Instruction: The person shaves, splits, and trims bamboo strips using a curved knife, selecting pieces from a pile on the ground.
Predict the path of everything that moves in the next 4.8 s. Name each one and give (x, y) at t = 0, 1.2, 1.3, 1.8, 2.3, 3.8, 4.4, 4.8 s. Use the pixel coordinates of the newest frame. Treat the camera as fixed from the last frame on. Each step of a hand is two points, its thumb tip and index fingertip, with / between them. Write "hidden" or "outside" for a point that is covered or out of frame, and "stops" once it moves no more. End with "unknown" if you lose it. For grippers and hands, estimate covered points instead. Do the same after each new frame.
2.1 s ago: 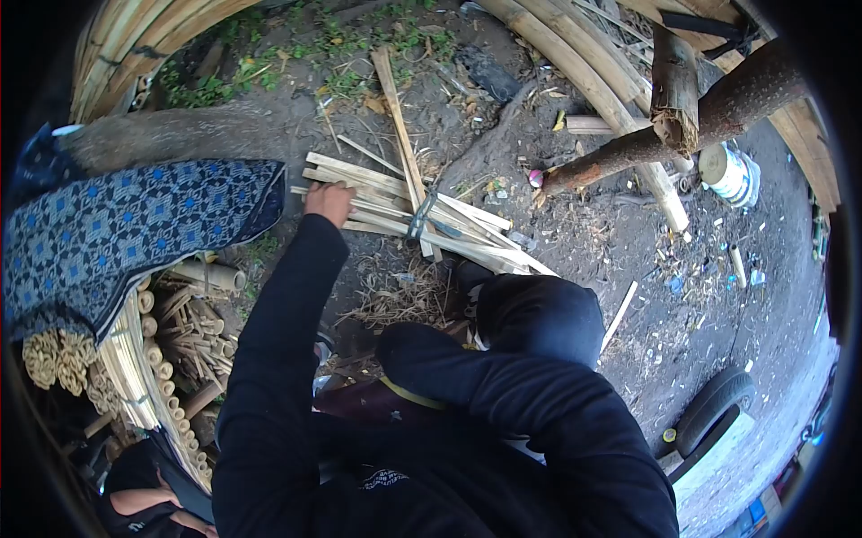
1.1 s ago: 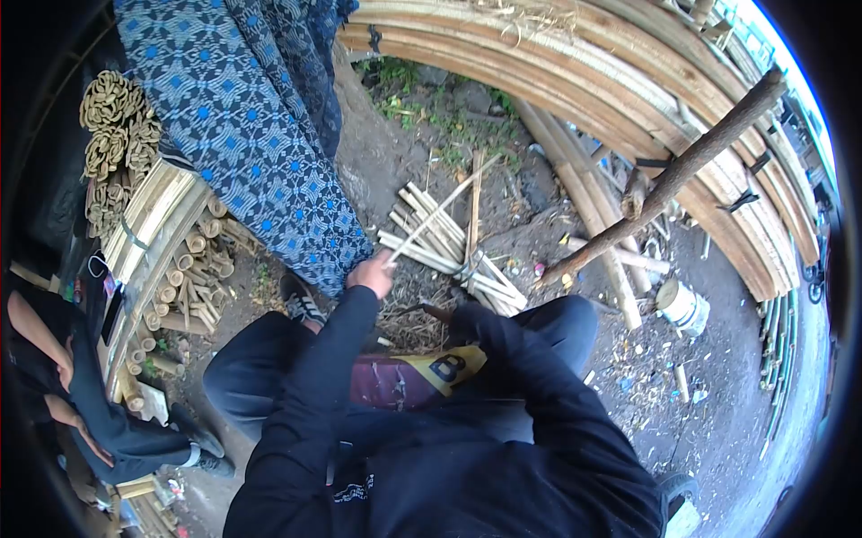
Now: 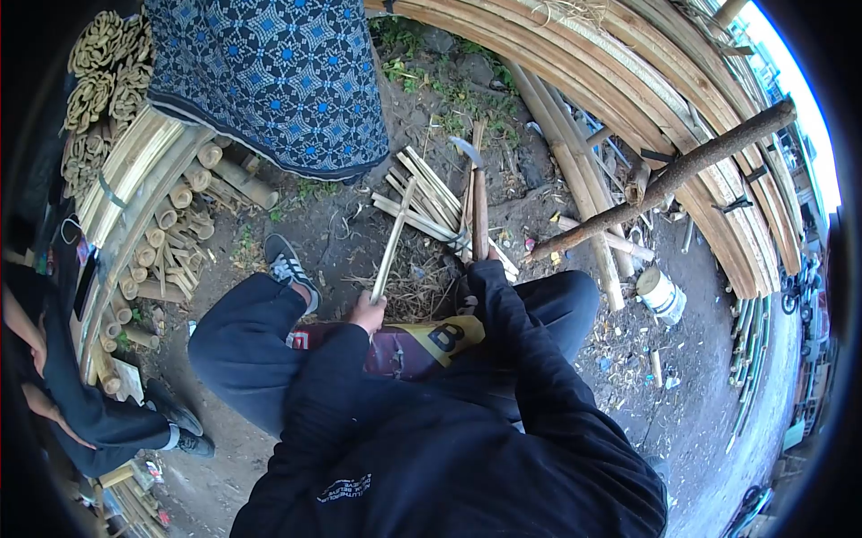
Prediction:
long flat bamboo strip: (392, 246) (399, 241) (400, 241) (399, 254) (398, 255) (377, 280) stops
curved knife with wooden handle: (480, 199) (455, 251) (458, 253) (509, 255) (476, 294) (420, 292) (413, 289) (411, 289)
left hand: (383, 298)/(378, 302) (403, 296)/(403, 297) (406, 294)/(408, 296) (406, 297)/(408, 300) (404, 290)/(406, 291) (376, 312)/(393, 323) (383, 310)/(391, 315) (398, 310)/(396, 319)
right hand: (468, 258)/(478, 239) (466, 289)/(477, 287) (464, 298)/(477, 289) (494, 319)/(504, 319) (472, 351)/(487, 341) (440, 337)/(449, 300) (440, 332)/(442, 294) (442, 332)/(439, 293)

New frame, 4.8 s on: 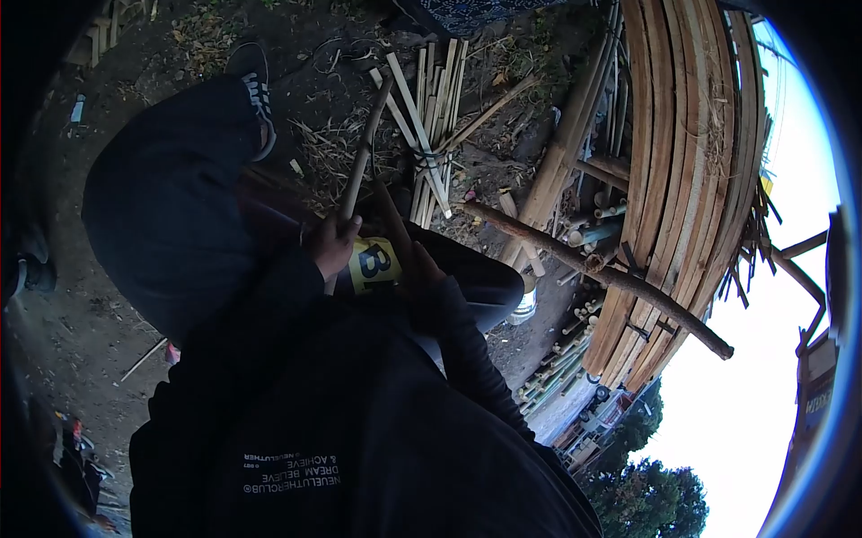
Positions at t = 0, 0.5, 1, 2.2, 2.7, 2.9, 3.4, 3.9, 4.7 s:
long flat bamboo strip: (358, 167) (355, 177) (358, 174) (360, 172) (352, 171) (359, 176) (472, 173) (383, 163) (529, 126)
curved knife with wooden handle: (391, 215) (393, 182) (397, 195) (398, 174) (384, 150) (390, 196) (436, 250) (430, 210) (790, 303)
left hand: (357, 224)/(344, 228) (358, 243)/(355, 220) (362, 239)/(356, 223) (362, 239)/(357, 229) (353, 240)/(346, 224) (341, 259)/(334, 243) (377, 292)/(367, 265) (350, 233)/(330, 216) (429, 233)/(424, 238)
right hand: (400, 286)/(419, 242) (409, 259)/(415, 206) (414, 259)/(412, 226) (420, 240)/(419, 228) (387, 211)/(377, 187) (404, 253)/(403, 212) (437, 321)/(456, 271) (414, 272)/(444, 234) (770, 253)/(763, 260)

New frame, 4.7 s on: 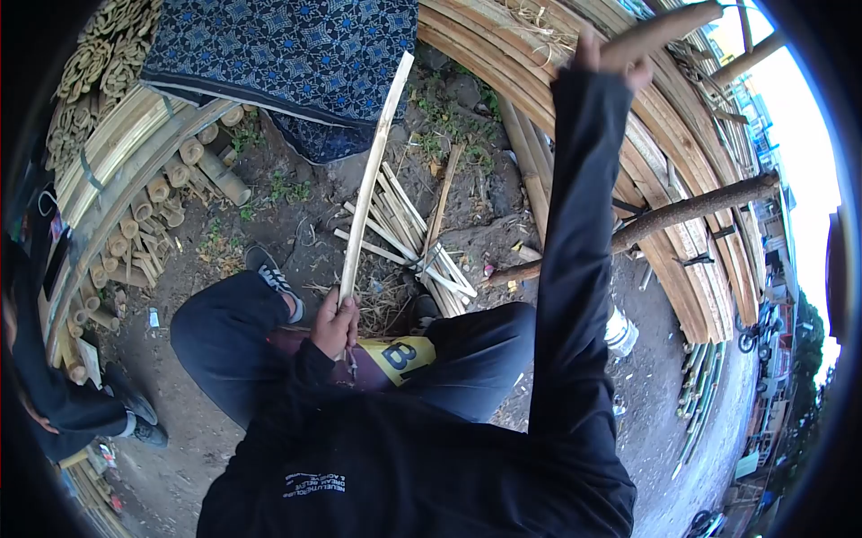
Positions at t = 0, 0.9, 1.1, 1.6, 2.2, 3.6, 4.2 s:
long flat bamboo strip: (365, 195) (385, 174) (386, 173) (379, 168) (387, 175) (398, 160) (404, 163)
curved knife with wooden handle: (669, 27) (436, 254) (423, 268) (468, 205) (490, 177) (505, 181) (488, 212)
left hand: (351, 296)/(357, 302) (340, 301)/(346, 323) (342, 308)/(348, 326) (340, 312)/(344, 321) (340, 319)/(343, 324) (349, 315)/(352, 313) (354, 316)/(350, 323)
right hand: (577, 38)/(616, 51) (463, 337)/(461, 293) (467, 347)/(457, 297) (478, 319)/(487, 250) (495, 289)/(512, 222) (508, 263)/(517, 218) (509, 328)/(524, 256)

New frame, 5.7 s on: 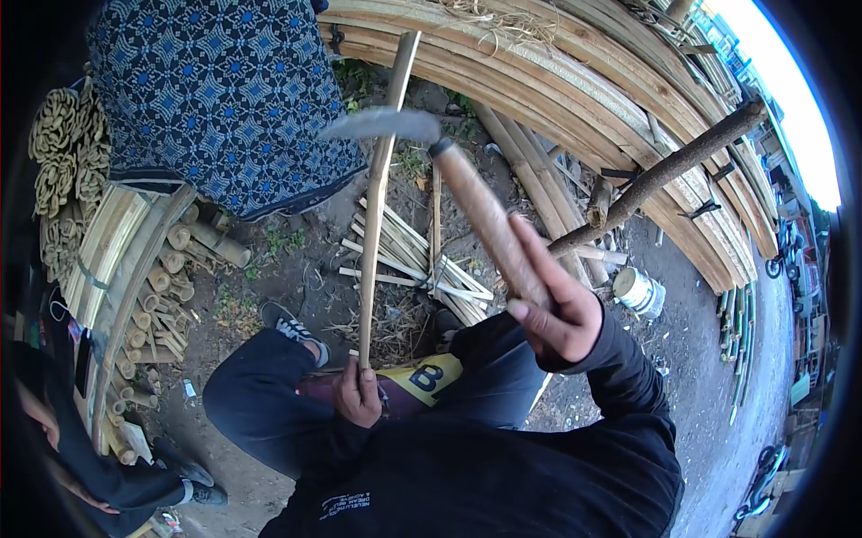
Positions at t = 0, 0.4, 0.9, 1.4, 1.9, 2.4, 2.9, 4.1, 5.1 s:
long flat bamboo strip: (377, 199) (324, 226) (346, 191) (344, 200) (351, 202) (353, 201) (362, 200) (361, 185) (382, 187)
curved knife with wooden handle: (465, 186) (549, 157) (422, 307) (419, 316) (428, 287) (437, 265) (460, 228) (455, 196) (516, 124)
left hand: (369, 368)/(367, 368) (330, 337)/(359, 348) (347, 337)/(366, 359) (344, 342)/(365, 370) (347, 343)/(365, 369) (349, 345)/(364, 366) (353, 350)/(367, 370) (358, 356)/(372, 376) (359, 355)/(367, 373)
right hand: (523, 284)/(529, 205) (558, 251)/(567, 197) (469, 376)/(458, 340) (473, 372)/(469, 347) (481, 367)/(476, 318) (487, 356)/(485, 302) (504, 328)/(502, 274) (515, 291)/(516, 214) (549, 245)/(547, 179)

